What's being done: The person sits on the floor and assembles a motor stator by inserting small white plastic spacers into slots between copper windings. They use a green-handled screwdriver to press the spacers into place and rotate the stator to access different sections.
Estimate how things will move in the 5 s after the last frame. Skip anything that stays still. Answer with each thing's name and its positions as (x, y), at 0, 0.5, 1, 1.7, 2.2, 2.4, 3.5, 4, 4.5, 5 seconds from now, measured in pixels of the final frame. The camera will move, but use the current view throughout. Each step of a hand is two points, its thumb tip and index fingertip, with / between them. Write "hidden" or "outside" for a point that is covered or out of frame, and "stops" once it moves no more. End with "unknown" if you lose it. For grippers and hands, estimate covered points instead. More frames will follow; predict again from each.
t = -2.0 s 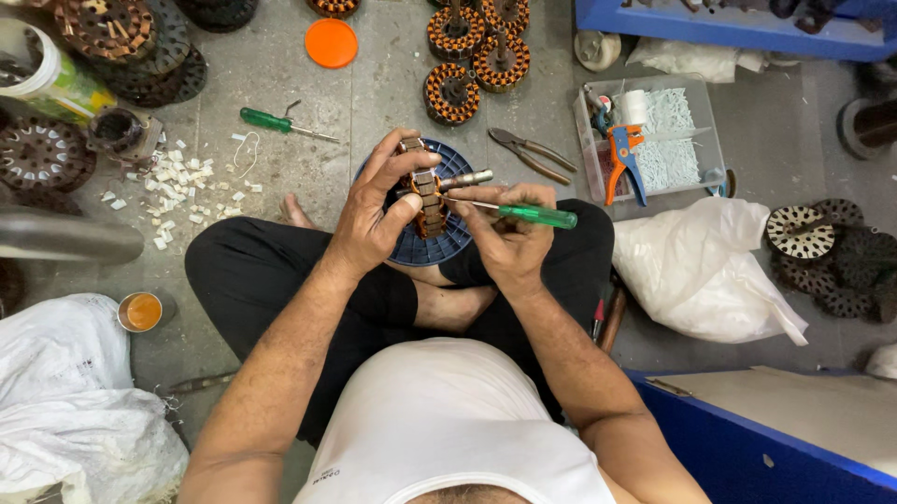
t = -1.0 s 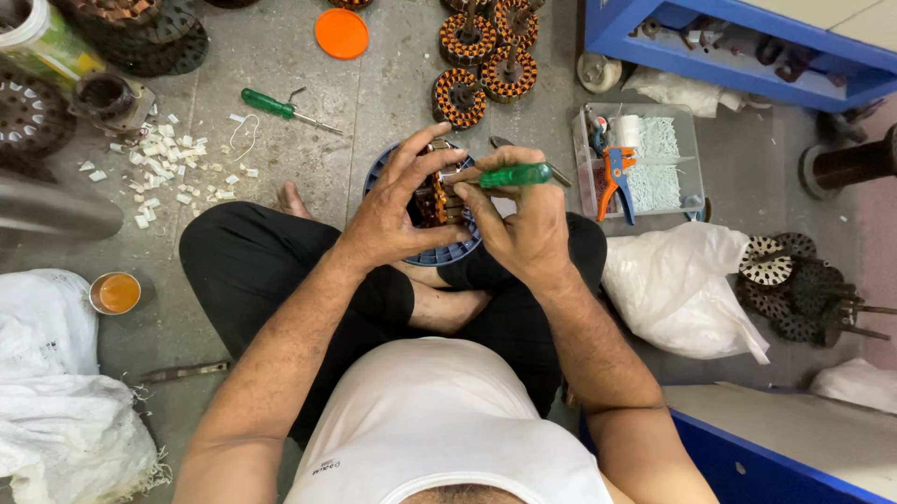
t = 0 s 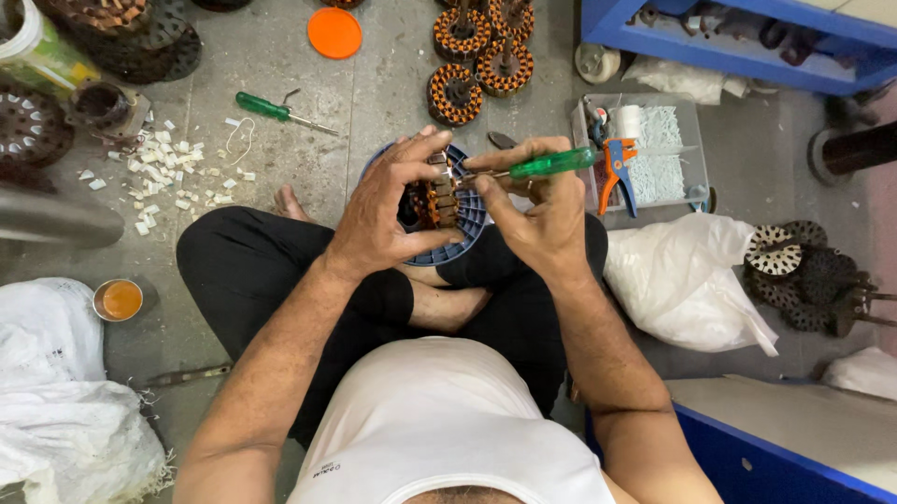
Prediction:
green-handled screwdriver: (521, 169) (502, 175) (512, 188) (513, 149) (512, 164) (564, 150) (503, 185) stops
small white plastic spacer: hidden hidden hidden hidden hidden hidden hidden hidden (486, 153) (479, 279)
left hand: (463, 243)/(439, 171) (460, 245)/(431, 198) (454, 252)/(448, 197) (454, 250)/(447, 194) (457, 245)/(447, 197) (459, 244)/(439, 192) (327, 145)/(326, 136) (332, 147)/(334, 141) (335, 158)/(333, 150) (452, 305)/(451, 278)
right hand: (482, 180)/(509, 152) (470, 185)/(498, 156) (472, 192)/(497, 172) (482, 172)/(510, 135) (479, 183)/(512, 151) (525, 161)/(557, 136) (497, 175)/(495, 163) (471, 171)/(472, 162) (489, 160)/(489, 152) (491, 290)/(502, 284)

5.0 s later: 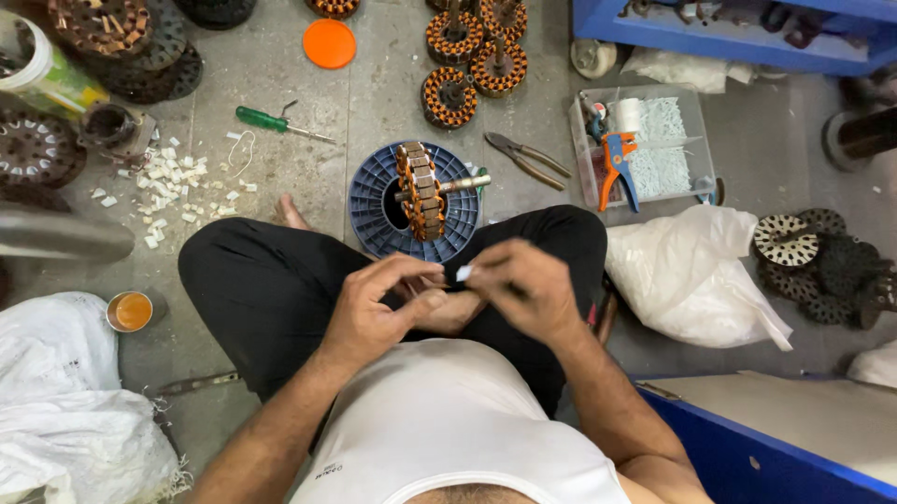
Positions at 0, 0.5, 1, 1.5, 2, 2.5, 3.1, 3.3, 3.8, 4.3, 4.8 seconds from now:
copper-wound stator with shaft: (421, 190) (421, 190) (421, 190) (439, 193) (437, 191) (439, 194) (441, 195) (442, 195) (439, 194) stops
small white plastic spacer: (462, 273) (448, 303) (455, 252) (463, 199) (458, 193) (454, 195) stops
left hand: (435, 299)/(433, 273) (442, 315)/(438, 303) (449, 308)/(441, 298) (435, 206)/(440, 156) (431, 204)/(439, 157) (430, 207)/(440, 160) (431, 209)/(442, 162) (431, 208)/(442, 163) (431, 206)/(441, 160) (424, 209)/(438, 158) (444, 241)/(444, 164)
right hand: (476, 284)/(485, 277) (459, 310)/(456, 297) (457, 301)/(460, 292) (468, 213)/(473, 194) (463, 208)/(467, 190) (461, 205)/(464, 190) (463, 203)/(465, 188) (464, 204)/(464, 189) (454, 201)/(456, 192) (462, 200)/(463, 179) (456, 202)/(455, 189)

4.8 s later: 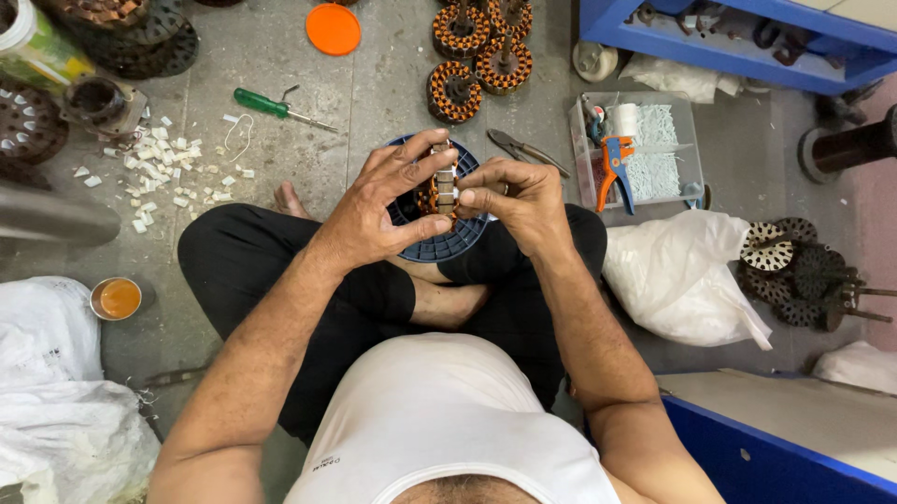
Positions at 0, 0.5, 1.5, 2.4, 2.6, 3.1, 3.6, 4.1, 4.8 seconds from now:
green-handled screwdriver: (503, 174) (503, 174) (503, 174) (503, 174) (503, 174) (502, 173) (548, 169) (550, 236) (509, 240)
left hand: (450, 235)/(454, 157) (449, 235)/(453, 157) (429, 197)/(447, 157) (448, 256)/(449, 161) (448, 243)/(439, 149) (433, 214)/(434, 142) (436, 214)/(437, 141) (441, 204)/(442, 142) (440, 204)/(440, 143)
right hand: (463, 197)/(462, 183) (457, 190)/(464, 179) (452, 192)/(463, 179) (488, 198)/(494, 187) (481, 196)/(489, 193) (477, 187)/(486, 185) (507, 180)/(516, 171) (494, 227)/(526, 220) (464, 226)/(500, 224)

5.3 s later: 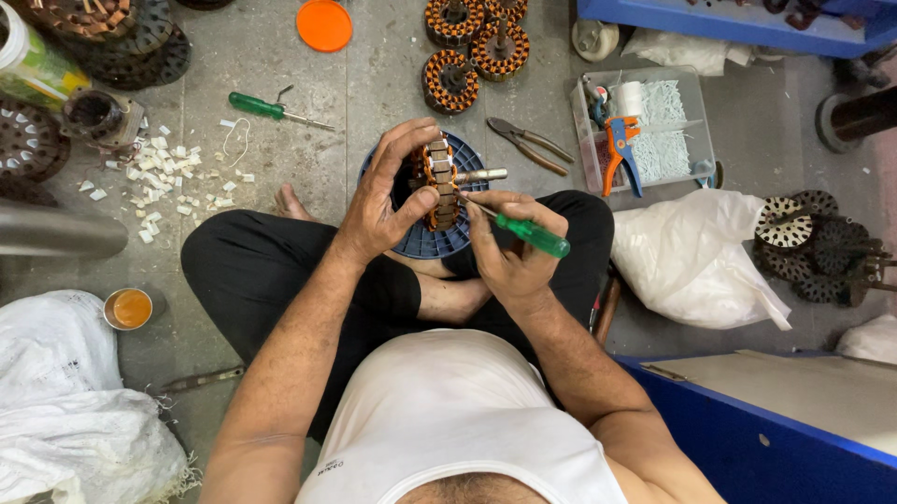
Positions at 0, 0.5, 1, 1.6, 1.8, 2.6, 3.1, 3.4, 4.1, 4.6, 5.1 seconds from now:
green-handled screwdriver: (510, 224) (480, 234) (514, 209) (492, 222) (491, 228) (508, 191) (512, 207) (528, 221) (521, 188) (532, 191) (508, 179)
left hand: (434, 196)/(432, 131) (446, 206)/(431, 131) (440, 201)/(431, 133) (436, 195)/(432, 133) (434, 194)/(431, 135) (430, 196)/(425, 136) (425, 194)/(424, 137) (424, 195)/(426, 139) (423, 199)/(428, 141) (455, 220)/(431, 162) (452, 228)/(429, 187)
right hand: (472, 208)/(511, 201) (454, 216)/(472, 205) (476, 204)/(512, 191) (462, 205)/(484, 202) (465, 208)/(484, 204) (470, 191)/(499, 174) (474, 201)/(503, 190) (478, 209)/(503, 210) (473, 192)/(508, 184) (492, 192)/(522, 175) (469, 187)/(493, 162)

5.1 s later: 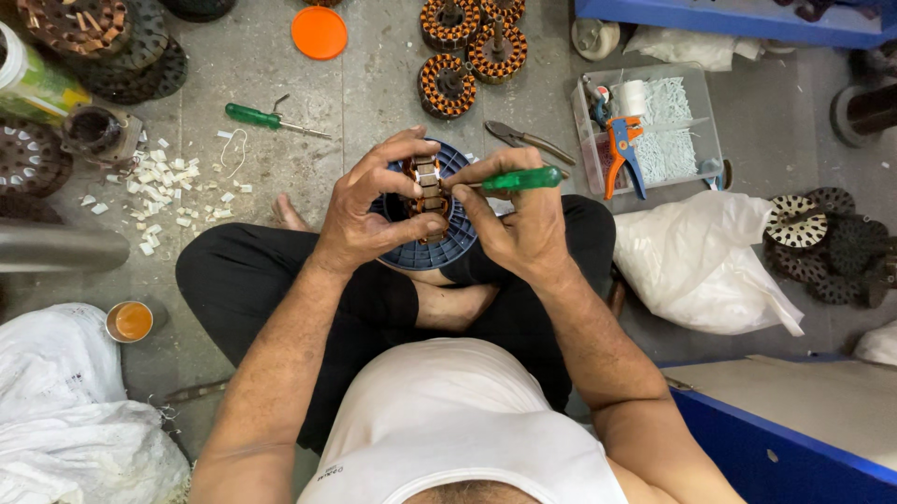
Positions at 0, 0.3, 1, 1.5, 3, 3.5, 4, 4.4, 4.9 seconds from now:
green-handled screwdriver: (496, 182) (504, 167) (502, 136) (508, 175) (525, 158) (512, 166) stops
left hand: (443, 232)/(417, 192) (439, 232)/(415, 192) (441, 228)/(418, 189) (441, 222)/(415, 190) (449, 247)/(421, 134) (453, 259)/(428, 167) (449, 269)/(405, 154) (380, 238)/(334, 167) (369, 236)/(358, 224)
right hand: (458, 190)/(481, 164) (463, 187)/(492, 153) (467, 168)/(493, 124) (464, 187)/(493, 165) (533, 177)/(540, 137) (487, 185)/(473, 173) (477, 188)/(476, 182) (471, 193)/(472, 183) (511, 163)/(520, 161)

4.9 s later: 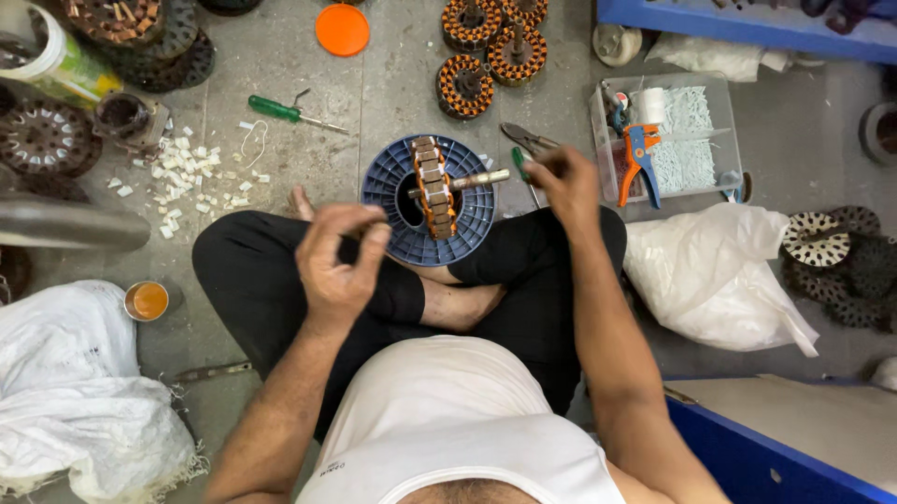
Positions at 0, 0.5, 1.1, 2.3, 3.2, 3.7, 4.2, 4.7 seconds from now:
small white plastic spacer: hidden (482, 298) (472, 302) (464, 202) stops
left hand: (384, 224)/(374, 213) (472, 309)/(468, 286) (467, 314)/(456, 297) (440, 208)/(448, 162) stops
right hand: (527, 167)/(536, 165) (491, 308)/(502, 297) (481, 305)/(486, 294) (469, 213)/(477, 200) (467, 215)/(477, 202) (470, 213)/(472, 201) stops

